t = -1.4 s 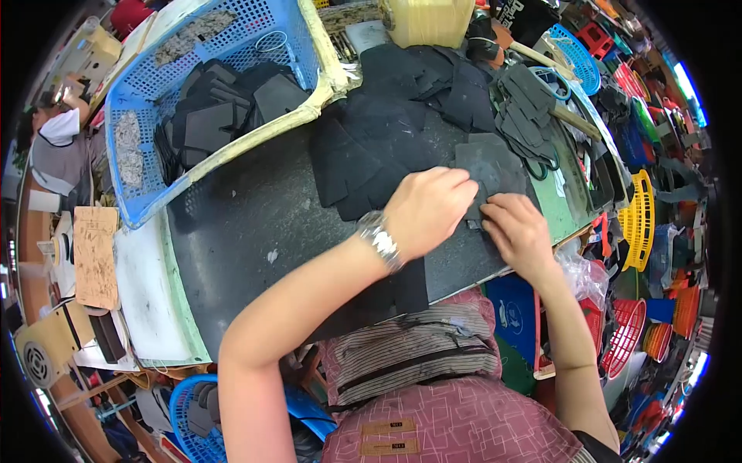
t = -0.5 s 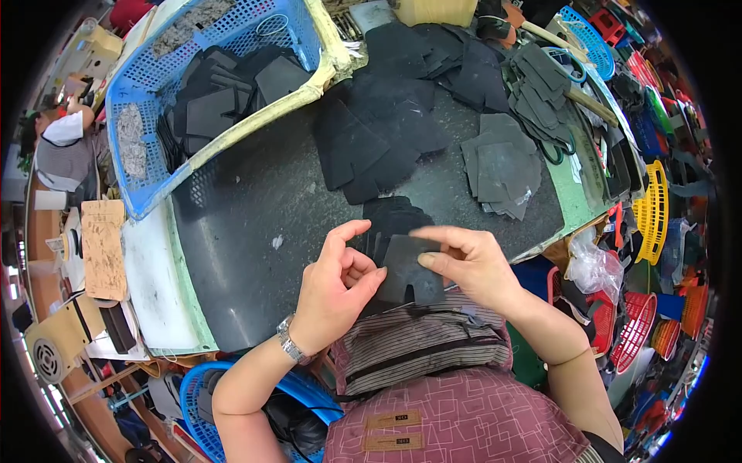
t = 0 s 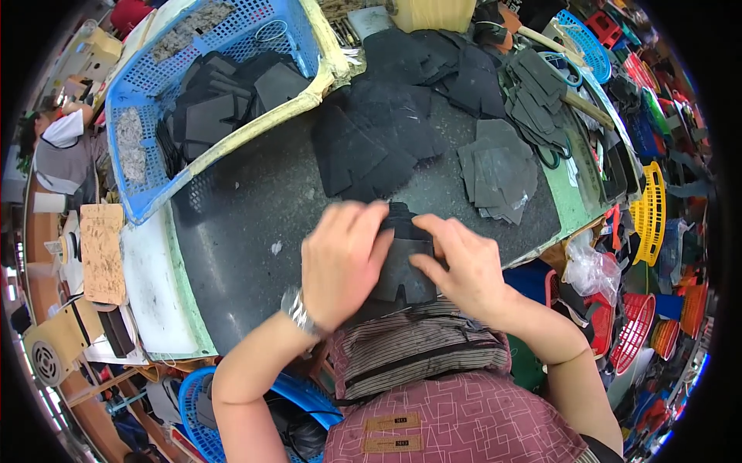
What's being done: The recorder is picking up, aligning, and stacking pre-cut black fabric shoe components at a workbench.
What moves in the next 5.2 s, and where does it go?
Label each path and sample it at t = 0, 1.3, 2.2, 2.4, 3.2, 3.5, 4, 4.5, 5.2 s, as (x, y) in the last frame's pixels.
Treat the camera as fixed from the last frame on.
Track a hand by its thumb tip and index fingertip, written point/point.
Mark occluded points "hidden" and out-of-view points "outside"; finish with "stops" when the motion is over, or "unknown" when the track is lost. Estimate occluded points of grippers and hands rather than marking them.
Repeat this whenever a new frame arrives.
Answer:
gray notched fabric piece: (502, 168) (501, 164) (506, 193) (424, 261) (396, 269) (396, 269) hidden hidden hidden
black fabric piece: hidden hidden hidden hidden (372, 149) (362, 152) (397, 218) (409, 266) (409, 266)
gray notched fabric piece: hidden hidden hidden hidden hidden (505, 165) (505, 165) (525, 181) (414, 211)
left hand: (384, 233)/(383, 202) (490, 184)/(486, 149) (462, 189)/(457, 143) (393, 267)/(376, 203) (380, 211)/(378, 184) (340, 153)/(338, 142) (437, 261)/(441, 242) (509, 189)/(506, 181) (399, 260)/(401, 237)
right hand: (421, 261)/(421, 221) (502, 166)/(508, 149) (525, 175)/(541, 173) (439, 251)/(442, 215) (418, 241)/(416, 201) (413, 167)/(395, 146) (507, 161)/(509, 141) (521, 174)/(517, 162) (455, 218)/(441, 214)

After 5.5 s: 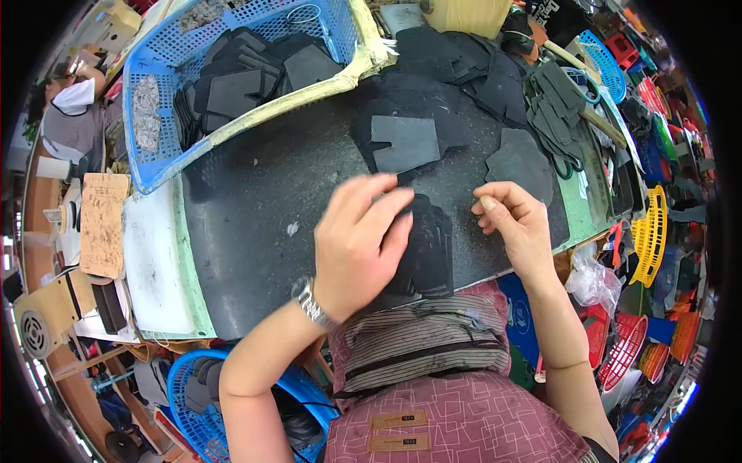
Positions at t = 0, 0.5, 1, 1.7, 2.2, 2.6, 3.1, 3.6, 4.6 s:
stack of black fabric pieces: (424, 249) (424, 249) (424, 249) (424, 249) (409, 281) (273, 37) (289, 37) stops
gray notched fabric piece: (405, 142) (367, 110) (420, 236) (410, 255) hidden hidden hidden hidden hidden
black fabric piece: hidden hidden hidden hidden hidden (388, 148) (390, 152) (425, 234) (413, 210)
left hand: (403, 217)/(409, 194) (354, 131)/(357, 116) (391, 231)/(398, 216) (388, 265)/(365, 209) (378, 291)/(410, 273) (313, 33)/(283, 4) (359, 144)/(363, 152) (434, 275)/(441, 248) (505, 197)/(520, 150)
right hand: (482, 200)/(472, 195) (451, 167)/(446, 130) (470, 227)/(464, 223) (431, 254)/(435, 213) (437, 247)/(436, 267) (470, 244)/(466, 231) (409, 137)/(412, 115) (511, 163)/(514, 145) (533, 196)/(542, 187)

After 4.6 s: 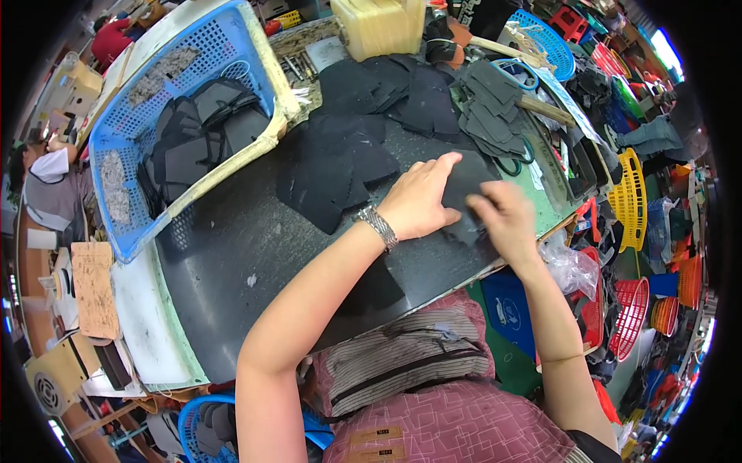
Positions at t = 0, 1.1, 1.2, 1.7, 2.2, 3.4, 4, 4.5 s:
gray notched fabric piece: (466, 191) (363, 281) (363, 281) hidden hidden hidden hidden hidden
black fabric piece: hidden (337, 184) (332, 170) (348, 245) (364, 239) (364, 239) (364, 239) hidden
gray notched fabric piece: hidden (454, 182) (454, 182) (455, 187) (461, 197) (370, 277) (369, 276) hidden
black fabric piece: hidden hidden hidden hidden hidden (341, 171) (337, 155) (350, 244)
left hand: (446, 212)/(453, 161) (331, 219)/(321, 193) (302, 208)/(299, 193) (415, 262)/(414, 236) (440, 180)/(438, 172) (356, 286)/(337, 245) (293, 174)/(292, 159) (413, 273)/(410, 247)
right hand: (474, 204)/(481, 193) (367, 217)/(358, 194) (368, 198)/(355, 179) (465, 191)/(470, 165) (462, 204)/(467, 173) (391, 277)/(393, 234) (379, 175)/(366, 157) (477, 198)/(479, 175)

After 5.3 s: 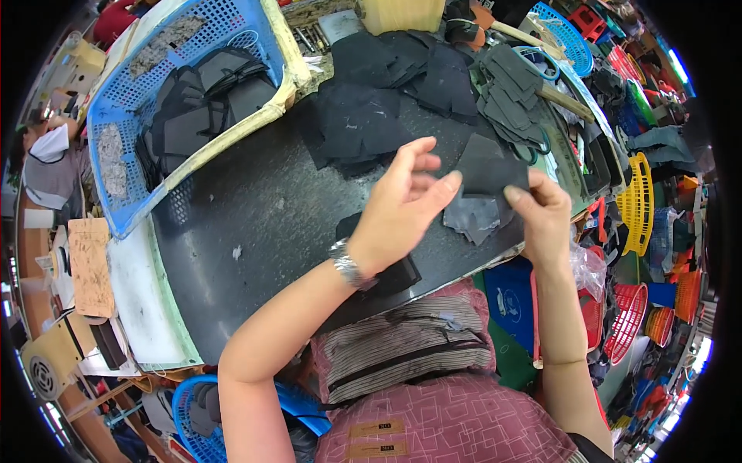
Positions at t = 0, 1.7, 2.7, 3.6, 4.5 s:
gray notched fabric piece: (487, 169) (367, 267) hidden hidden hidden
black fabric piece: (357, 125) (366, 126) (366, 230) stops
gray notched fabric piece: hidden (474, 164) (528, 158) (373, 292) (357, 254)
left hand: (452, 193)/(435, 146) (371, 144)/(370, 126) (459, 237)/(465, 210) (351, 296)/(337, 247) (359, 182)/(355, 152)
right hand: (498, 193)/(501, 183) (398, 241)/(392, 184) (533, 153)/(531, 143) (399, 267)/(413, 257) (394, 201)/(418, 196)

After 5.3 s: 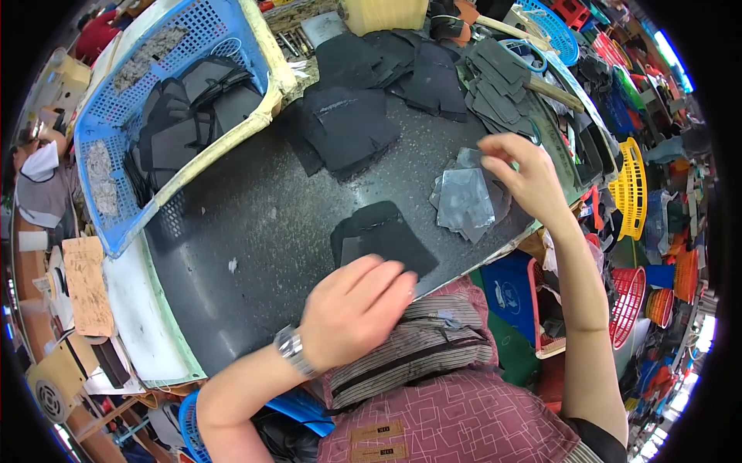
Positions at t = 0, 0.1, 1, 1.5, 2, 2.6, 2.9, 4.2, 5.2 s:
black fabric piece: (388, 236) (388, 236) (388, 236) (388, 236) (353, 237) hidden hidden hidden hidden
shiny gray notched piece: (465, 199) (465, 199) (422, 207) (395, 251) (381, 255) (194, 72) stops
stack of black fabric pieces: (380, 238) (380, 238) (380, 238) (380, 238) (371, 252) (204, 83) stops
black fabric piece: hidden hidden hidden hidden hidden (340, 124) (362, 121) (389, 281) (389, 281)
gray notched fabric piece: hidden hidden hidden hidden hidden (480, 180) (480, 180) (499, 172) (377, 302)
left hand: (406, 297)/(408, 280) (455, 267)/(455, 253) (400, 251)/(392, 208) (381, 271)/(355, 216) (408, 319)/(417, 270) (189, 91)/(171, 56) (358, 146)/(357, 124) (442, 206)/(438, 178) (373, 191)/(371, 166)
right hand: (488, 162)/(485, 147) (495, 181)/(491, 164) (437, 208)/(418, 202) (410, 248)/(415, 222) (375, 227)/(380, 221) (434, 244)/(428, 231) (461, 172)/(462, 160) (515, 167)/(522, 159) (407, 246)/(413, 216)

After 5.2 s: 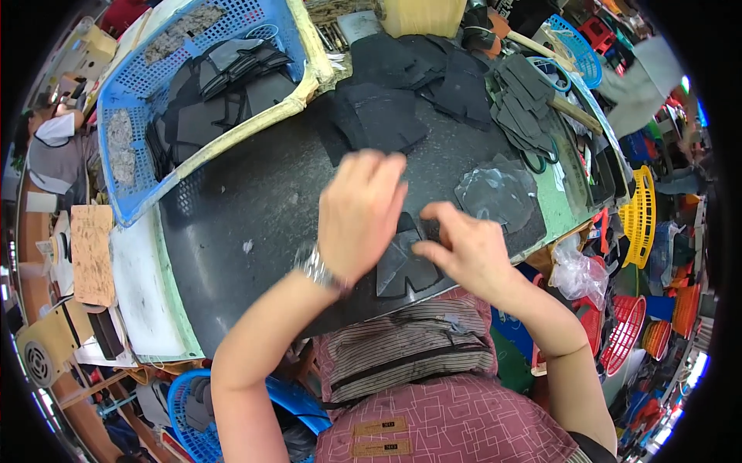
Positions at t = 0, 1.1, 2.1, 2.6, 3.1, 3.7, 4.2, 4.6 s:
gray notched piece with clear film: (496, 194) (496, 193) (421, 171) (417, 159) (392, 184) (414, 240) (395, 262) (393, 260)
left hand: (398, 189)/(399, 164) (479, 221)/(482, 213) (403, 175)/(407, 164) (398, 164)/(403, 153) (368, 197)/(376, 186) (368, 277)/(380, 264) (354, 295)/(366, 282) (371, 315)/(373, 284)
right hand: (424, 246)/(432, 217) (513, 222)/(518, 205) (481, 182)/(484, 160) (486, 163)/(498, 136) (501, 181)/(510, 149) (458, 223)/(467, 178) (415, 266)/(417, 215) (418, 259)/(413, 222)

